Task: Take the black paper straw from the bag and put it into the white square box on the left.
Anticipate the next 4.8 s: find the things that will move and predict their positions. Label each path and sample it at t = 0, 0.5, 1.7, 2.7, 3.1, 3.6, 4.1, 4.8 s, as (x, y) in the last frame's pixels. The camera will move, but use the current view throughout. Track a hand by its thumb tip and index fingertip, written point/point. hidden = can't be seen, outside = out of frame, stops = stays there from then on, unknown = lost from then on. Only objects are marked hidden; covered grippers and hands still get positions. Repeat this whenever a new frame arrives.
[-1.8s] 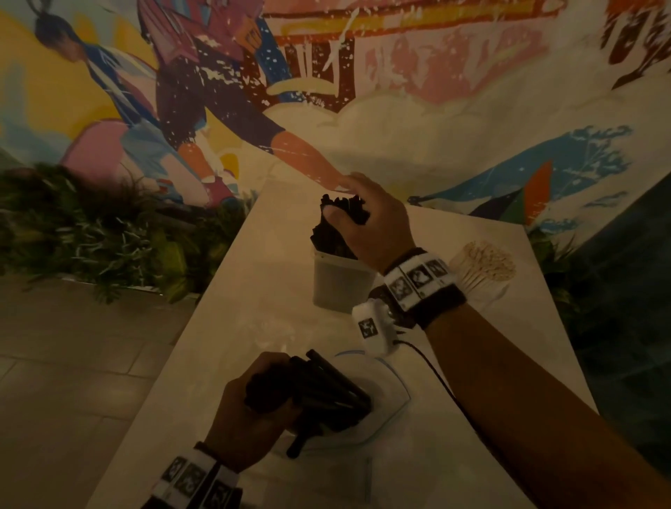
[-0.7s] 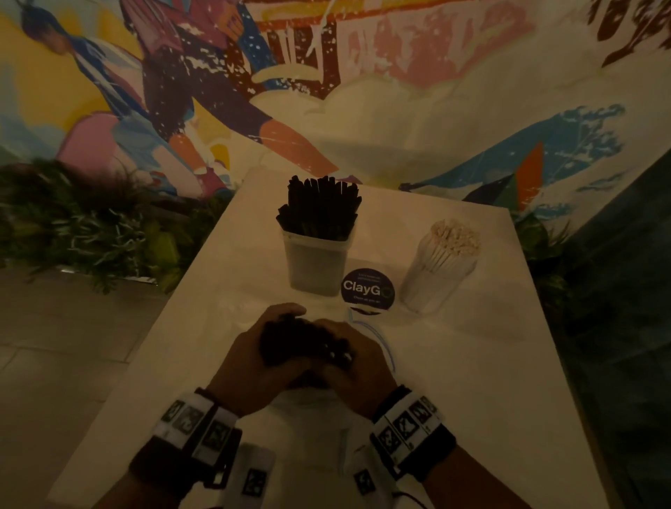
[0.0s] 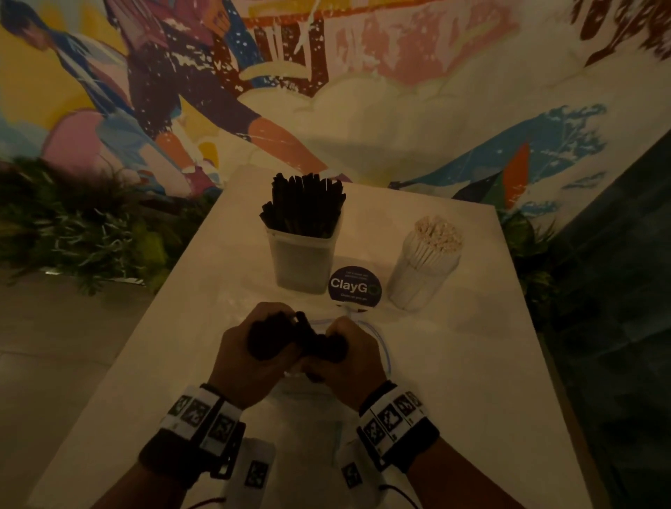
clear zip bag: (312, 390) (288, 396) (299, 383) (299, 374) stops
bundle of black paper straws: (273, 336) (252, 341) (260, 350) (258, 346) stops
handful of black paper straws: (329, 346) (333, 348) (390, 128) (346, 118) (326, 137) (318, 148) (320, 152) hidden
left hand: (302, 343)/(295, 315) (275, 354)/(276, 325) (272, 349)/(273, 329) (268, 347)/(266, 326) stops
right hand: (296, 366)/(328, 348) (310, 353)/(323, 357) (330, 139)/(350, 133) (308, 127)/(320, 124) (288, 154)/(299, 158) (286, 162)/(292, 172) (293, 132)/(312, 122) (282, 190)/(300, 181)

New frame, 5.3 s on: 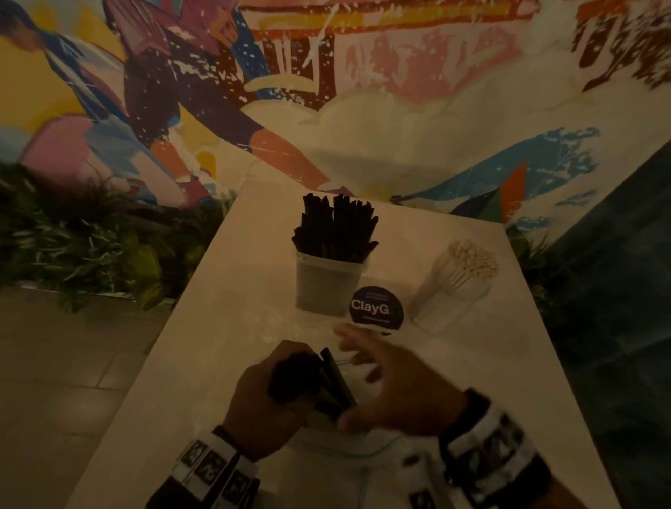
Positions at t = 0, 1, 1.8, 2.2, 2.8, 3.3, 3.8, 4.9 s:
clear zip bag: (335, 432) (327, 433) (326, 430) (339, 412) (346, 408) (346, 410) (348, 410) (338, 412)
bundle of black paper straws: (302, 380) (282, 384) (280, 384) (281, 384) (279, 386) (279, 389) (279, 388) (280, 382)
handful of black paper straws: hidden (370, 369) (371, 371) (405, 294) (356, 158) (356, 179) (330, 200) hidden
left hand: (316, 389)/(320, 360) (306, 389)/(300, 370) (305, 388)/(297, 369) (304, 387)/(295, 363) (303, 386)/(296, 371) (302, 388)/(295, 373) (303, 389)/(296, 374) (301, 385)/(293, 366)
right hand: (339, 413)/(333, 324) (344, 371)/(349, 364) (355, 370)/(350, 376) (372, 289)/(376, 293) (333, 165)/(338, 153) (333, 175)/(337, 176) (330, 150)/(370, 118) (316, 222)/(316, 209)

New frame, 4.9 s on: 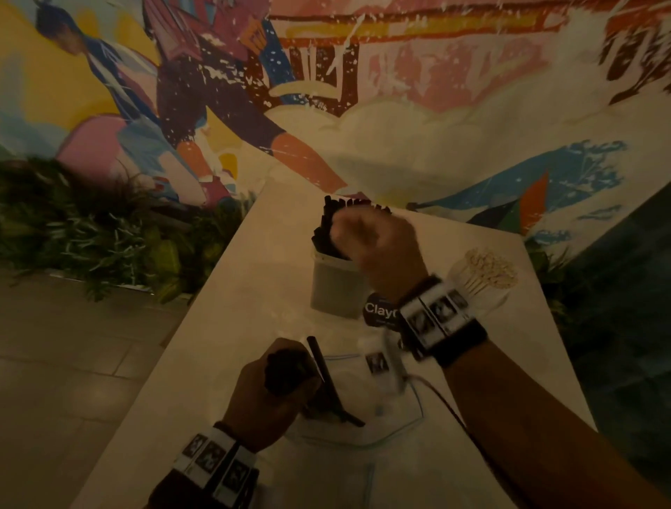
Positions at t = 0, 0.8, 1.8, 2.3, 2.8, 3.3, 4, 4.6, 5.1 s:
clear zip bag: (351, 409) (330, 435) (334, 426) (334, 421) (344, 411) (354, 409) (354, 405) (353, 407) (350, 403)
bundle of black paper straws: (296, 376) (292, 370) (287, 382) (288, 380) (286, 380) (286, 382) (283, 381) (281, 383) (285, 378)
handful of black paper straws: hidden (341, 383) (375, 362) (377, 375) (423, 315) (441, 129) (369, 177) (342, 221) hidden
left hand: (316, 380)/(309, 361) (323, 380)/(313, 371) (322, 389)/(315, 381) (324, 383)/(315, 380) (317, 382)/(310, 376) (319, 382)/(309, 376) (317, 380)/(306, 374) (313, 382)/(307, 377) (323, 387)/(308, 364)
right hand: (339, 223)/(338, 211) (316, 391)/(316, 355) (360, 346)/(356, 341) (359, 379)/(359, 379) (382, 323)/(389, 323) (390, 119)/(397, 113) (339, 168)/(358, 194) (322, 184)/(331, 192) (321, 224)/(330, 189)

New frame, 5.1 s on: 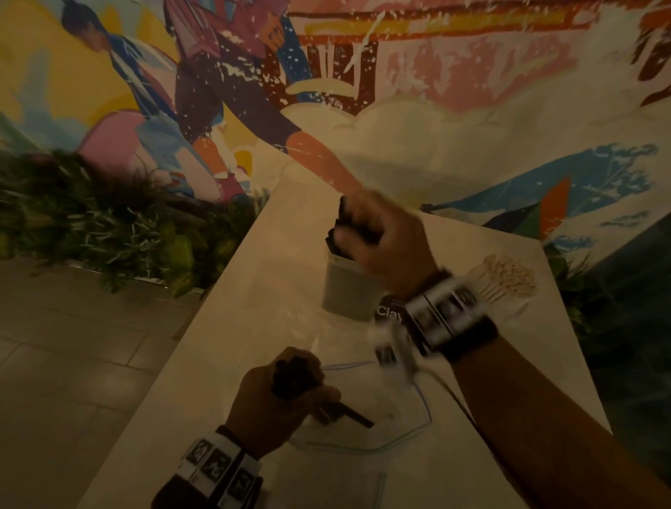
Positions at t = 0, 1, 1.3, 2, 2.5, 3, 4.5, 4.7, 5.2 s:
clear zip bag: (362, 411) (333, 434) (350, 420) (343, 425) (357, 418) (360, 415) (359, 413) (353, 413) (402, 410)
bundle of black paper straws: (297, 382) (298, 383) (297, 380) (298, 384) (296, 383) (293, 387) (293, 383) (296, 380) (347, 391)
handful of black paper straws: hidden (336, 387) (400, 371) (388, 393) (446, 311) (426, 160) (352, 213) hidden hidden
left hand: (335, 394)/(320, 368) (337, 408)/(318, 383) (332, 382)/(317, 383) (328, 385)/(320, 383) (327, 383)/(318, 380) (324, 382)/(312, 385) (324, 381)/(317, 376) (329, 384)/(319, 373) (346, 422)/(349, 376)
right hand: (338, 226)/(347, 191) (318, 394)/(327, 389) (382, 378)/(384, 373) (348, 398)/(367, 407) (405, 286)/(399, 329) (405, 135)/(390, 163) (331, 202)/(348, 178) (329, 323)/(323, 287) (316, 378)/(313, 359)

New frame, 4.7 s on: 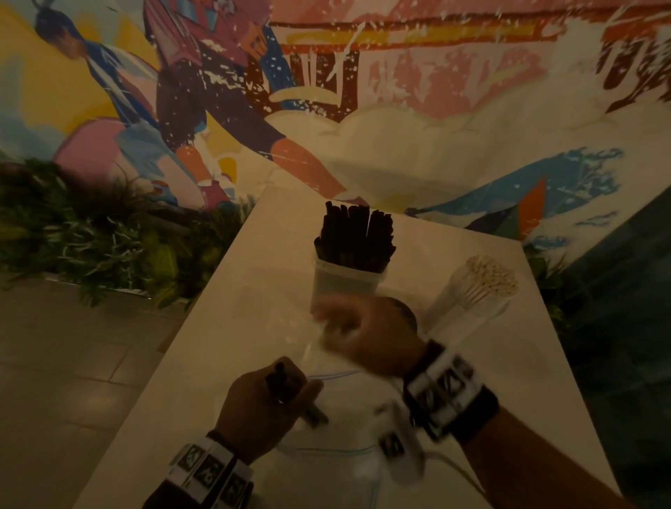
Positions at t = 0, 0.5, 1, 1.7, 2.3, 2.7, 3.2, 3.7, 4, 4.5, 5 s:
clear zip bag: (344, 417) (394, 412) (329, 423) (361, 398) (359, 401) (328, 394) (333, 401) (348, 435) (353, 428) (356, 427) (343, 401)
bundle of black paper straws: (286, 386) (337, 395) (375, 385) (410, 353) (488, 383) (413, 441) (454, 444) (484, 455) (476, 399) (487, 403) (428, 343)
left hand: (319, 389)/(309, 378) (337, 426)/(339, 380) (295, 390)/(295, 392) (329, 322)/(315, 295) (301, 330)/(296, 346) (276, 334)/(288, 338) (278, 365)/(270, 387) (285, 400)/(260, 399) (272, 415)/(248, 414) (273, 320)/(274, 337) (290, 284)/(271, 269)
right hand: (318, 328)/(311, 292) (306, 383)/(302, 365) (344, 380)/(343, 387) (374, 364)/(390, 391) (448, 361)/(446, 361) (369, 431)/(381, 439) (419, 416)/(413, 417) (445, 428)/(428, 448) (433, 384)/(433, 392) (441, 390)/(450, 397) (406, 353)/(424, 368)

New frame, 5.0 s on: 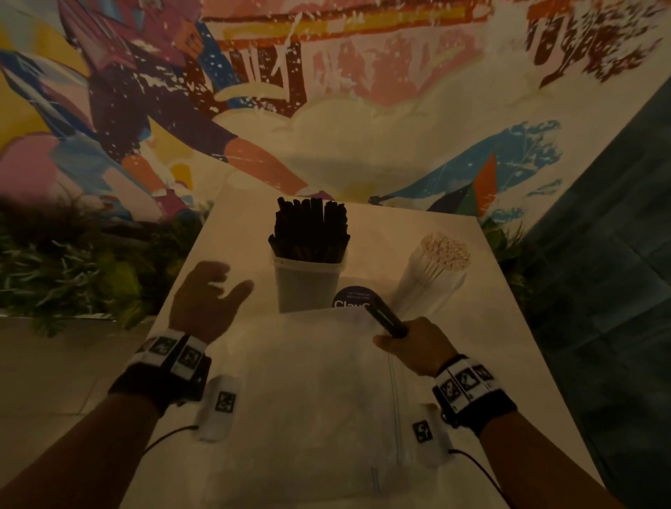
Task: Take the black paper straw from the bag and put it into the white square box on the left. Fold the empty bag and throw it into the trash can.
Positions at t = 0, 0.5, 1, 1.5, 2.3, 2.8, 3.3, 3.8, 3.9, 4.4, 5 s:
clear zip bag: (312, 394) (295, 383) (295, 383) (295, 383) (295, 383) (295, 383) (295, 383) (295, 403) (295, 404) (379, 445) (522, 485)
clear zip bag: (294, 485) (294, 485) (294, 485) (294, 485) (294, 485) (294, 485) (294, 485) (292, 426) (292, 424) (341, 438) (417, 454)
bundle of black paper straws: (393, 325) (390, 126) (341, 188) (330, 192) hidden hidden hidden hidden hidden hidden hidden
left hand: (249, 285)/(229, 273) (319, 261)/(274, 222) (319, 254)/(281, 218) (317, 257)/(281, 220) (326, 249)/(270, 200) (319, 250)/(298, 191) (284, 218)/(255, 193) (259, 332)/(255, 347) (249, 335)/(250, 347) (256, 329)/(261, 337) (344, 335)/(347, 341)
right hand: (373, 337)/(392, 349) (368, 99)/(359, 118) (313, 175)/(316, 199) (314, 156)/(349, 121) (301, 198)/(321, 184) (292, 205)/(304, 200) (355, 187)/(358, 186) (360, 339)/(355, 350) (359, 349)/(356, 355) (437, 382)/(442, 379) (537, 402)/(538, 414)

